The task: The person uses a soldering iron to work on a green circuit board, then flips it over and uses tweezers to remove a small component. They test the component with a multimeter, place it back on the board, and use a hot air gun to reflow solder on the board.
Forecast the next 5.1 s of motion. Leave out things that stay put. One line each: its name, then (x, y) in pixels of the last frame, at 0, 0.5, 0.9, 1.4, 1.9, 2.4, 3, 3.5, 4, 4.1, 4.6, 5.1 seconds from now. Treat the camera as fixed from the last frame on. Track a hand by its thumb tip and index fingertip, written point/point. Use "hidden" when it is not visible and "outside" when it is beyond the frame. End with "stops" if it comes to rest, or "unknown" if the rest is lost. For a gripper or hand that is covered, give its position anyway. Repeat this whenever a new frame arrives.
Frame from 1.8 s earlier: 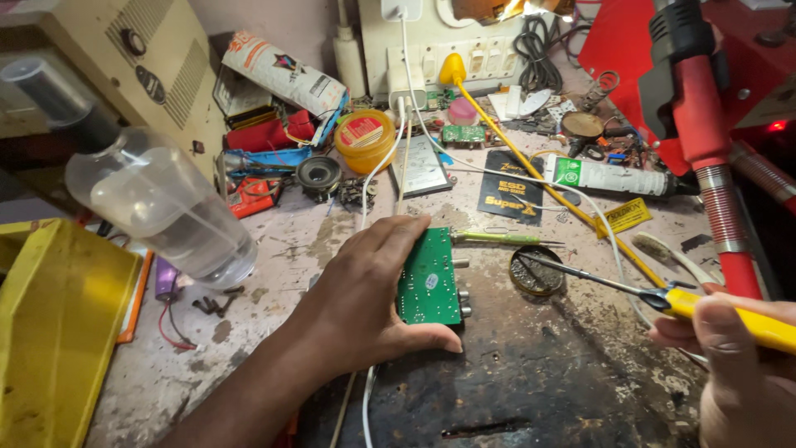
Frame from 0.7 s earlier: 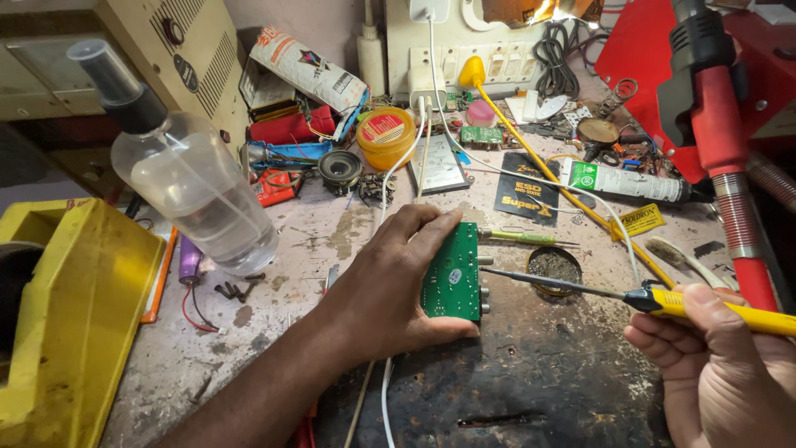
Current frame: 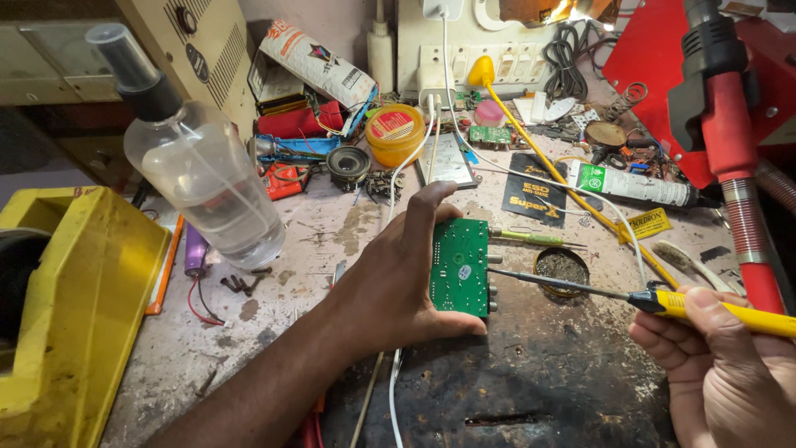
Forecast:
yellow soldering iron: (673, 304) (678, 296) (684, 303) (680, 304) (678, 304) (678, 305) (679, 305) (679, 306) (730, 307) (735, 309) (712, 305) (703, 302)
left hand: (483, 335)/(452, 183) (483, 339)/(453, 192) (483, 338)/(451, 188) (481, 338)/(452, 188) (480, 337)/(451, 188) (482, 338)/(451, 187) (480, 339)/(452, 188) (481, 338)/(452, 187) (485, 336)/(458, 200) (482, 343)/(458, 206) (478, 341)/(462, 212) (478, 325)/(458, 203)
right hand: (704, 299)/(690, 293) (710, 289)/(684, 286) (721, 297)/(694, 291) (716, 299)/(691, 291) (714, 301)/(691, 292) (714, 303)/(693, 296) (713, 300)/(690, 291) (712, 300)/(692, 292) (769, 308)/(741, 312) (775, 306)/(756, 310) (745, 302)/(732, 312) (747, 296)/(731, 302)

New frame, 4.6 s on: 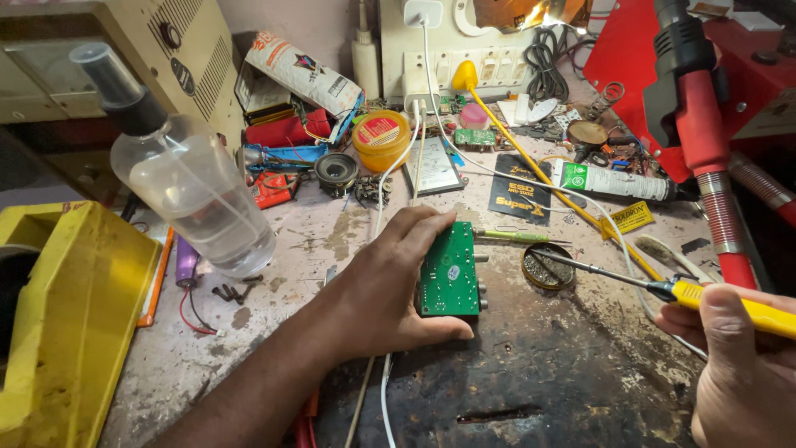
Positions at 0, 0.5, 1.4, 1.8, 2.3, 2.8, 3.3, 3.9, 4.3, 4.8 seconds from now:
yellow soldering iron: (690, 295) (683, 293) (673, 295) (691, 296) (678, 300) stops
left hand: (465, 339)/(446, 213) (464, 323)/(441, 205) (465, 325)/(454, 214) (467, 325)/(443, 199) stops
right hand: (720, 290)/(709, 301) (723, 285)/(709, 292) (713, 282)/(693, 292) (730, 295)/(714, 301) (716, 296)/(707, 298) (714, 301)/(703, 304) stops

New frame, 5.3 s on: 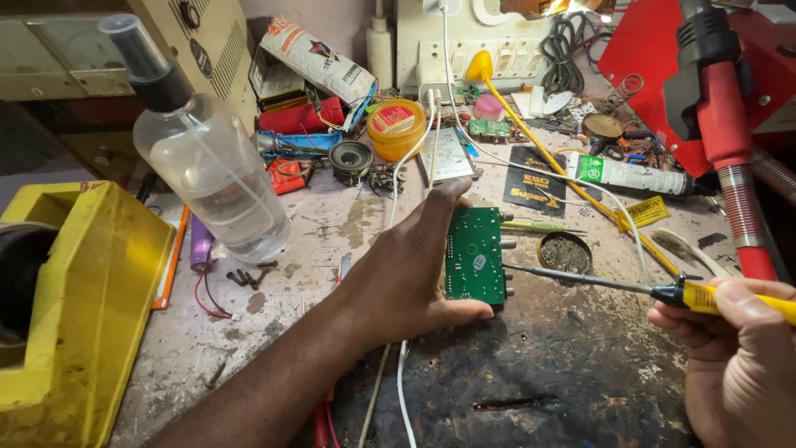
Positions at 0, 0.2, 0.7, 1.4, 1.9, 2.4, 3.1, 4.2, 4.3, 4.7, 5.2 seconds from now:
yellow soldering iron: (700, 297) (700, 303) (702, 313) (711, 310) (703, 308) (705, 306) (706, 306) (703, 303) stops
right hand: (733, 294)/(714, 305) (737, 306)/(726, 310) (743, 316)/(729, 322) (750, 314)/(733, 318) (743, 309)/(727, 313) (742, 308)/(731, 310) (746, 300)/(734, 308) (744, 301)/(736, 307) (744, 302)/(736, 309) (748, 297)/(736, 305) (744, 293)/(730, 303)

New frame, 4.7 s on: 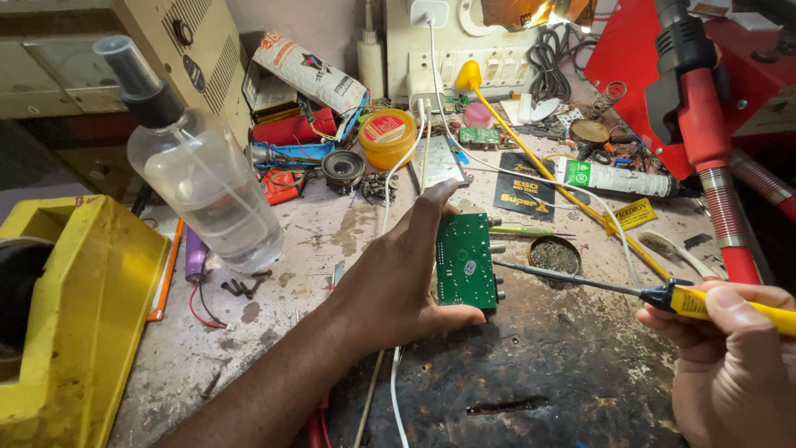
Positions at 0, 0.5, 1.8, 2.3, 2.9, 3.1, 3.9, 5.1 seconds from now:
green circuit board: (466, 263) (466, 262) (468, 265) (485, 225) (458, 228) (453, 218) (479, 293) (461, 306)
yellow soldering iron: (689, 301) (684, 300) (715, 291) (762, 64) (651, 70) (638, 98) stops
left hand: (483, 323)/(452, 180) (480, 320)/(451, 180) (482, 323)/(459, 185) (468, 255)/(458, 197) (417, 199)/(487, 217) (406, 189)/(481, 202) (432, 236)/(447, 223) (426, 371)/(431, 289)
right hand: (729, 295)/(719, 304) (725, 292)/(713, 302) (758, 296)/(736, 306) (782, 69)/outside (622, 76)/(662, 44) (598, 133)/(664, 99) (527, 325)/(505, 246) (529, 380)/(509, 269)

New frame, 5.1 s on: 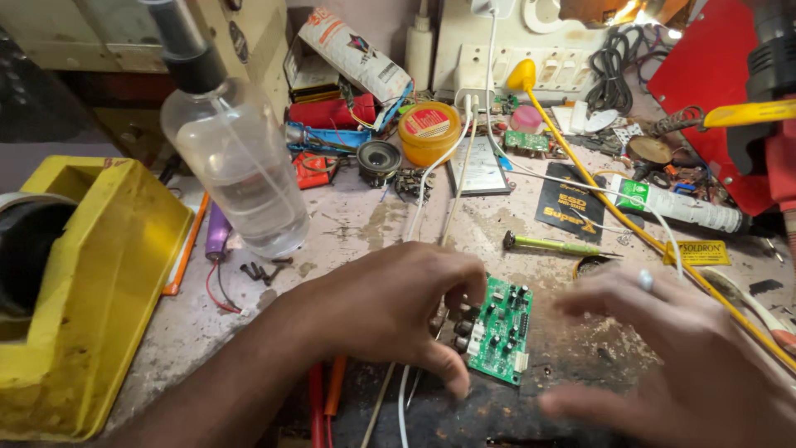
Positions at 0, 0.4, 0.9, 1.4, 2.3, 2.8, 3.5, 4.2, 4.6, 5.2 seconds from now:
green circuit board: (498, 329) (498, 323) (532, 321) (541, 352) (526, 344) (525, 340) (525, 336) (524, 336) (530, 340) (577, 280)
left hand: (452, 395)/(465, 303) (469, 393)/(488, 221) (492, 383)/(534, 205) (484, 374)/(513, 241) (490, 407)/(474, 307) (487, 396)/(482, 301) (483, 387)/(481, 299) (481, 383)/(496, 294) (485, 388)/(497, 297) (526, 297)/(511, 195)
right hand: (566, 422)/(555, 293) (523, 390)/(543, 263) (535, 382)/(565, 267) (539, 418)/(557, 290) (566, 390)/(549, 294) (566, 382)/(555, 288) (564, 380)/(558, 282) (552, 402)/(537, 359) (573, 364)/(579, 330) (615, 276)/(602, 245)

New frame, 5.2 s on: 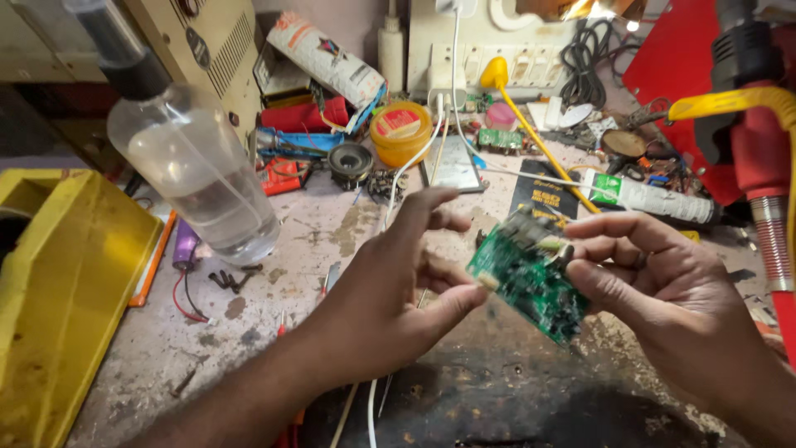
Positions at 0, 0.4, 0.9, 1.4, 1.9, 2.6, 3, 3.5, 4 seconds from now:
green circuit board: (532, 277) (479, 298) (492, 347) (497, 353) (497, 353) (506, 357) stops
metal tweezers: (386, 391) (386, 391) (386, 391) (386, 391) (407, 329) (422, 275) (430, 303) (488, 275) (431, 243)
left hand: (481, 296)/(466, 193) (453, 263)/(475, 229) (430, 249)/(437, 232) (443, 244)/(450, 231) (404, 366)/(370, 344) (429, 282)/(401, 261) (406, 323)/(403, 296) (474, 289)/(471, 264) (442, 260)/(442, 244)
right hand: (578, 272)/(566, 241) (567, 304)/(566, 258) (552, 401)/(547, 371) (642, 225)/(642, 213) (603, 256)/(597, 239) (563, 422)/(537, 335) (548, 332)/(542, 308) (518, 312)/(514, 274) (571, 415)/(545, 326)

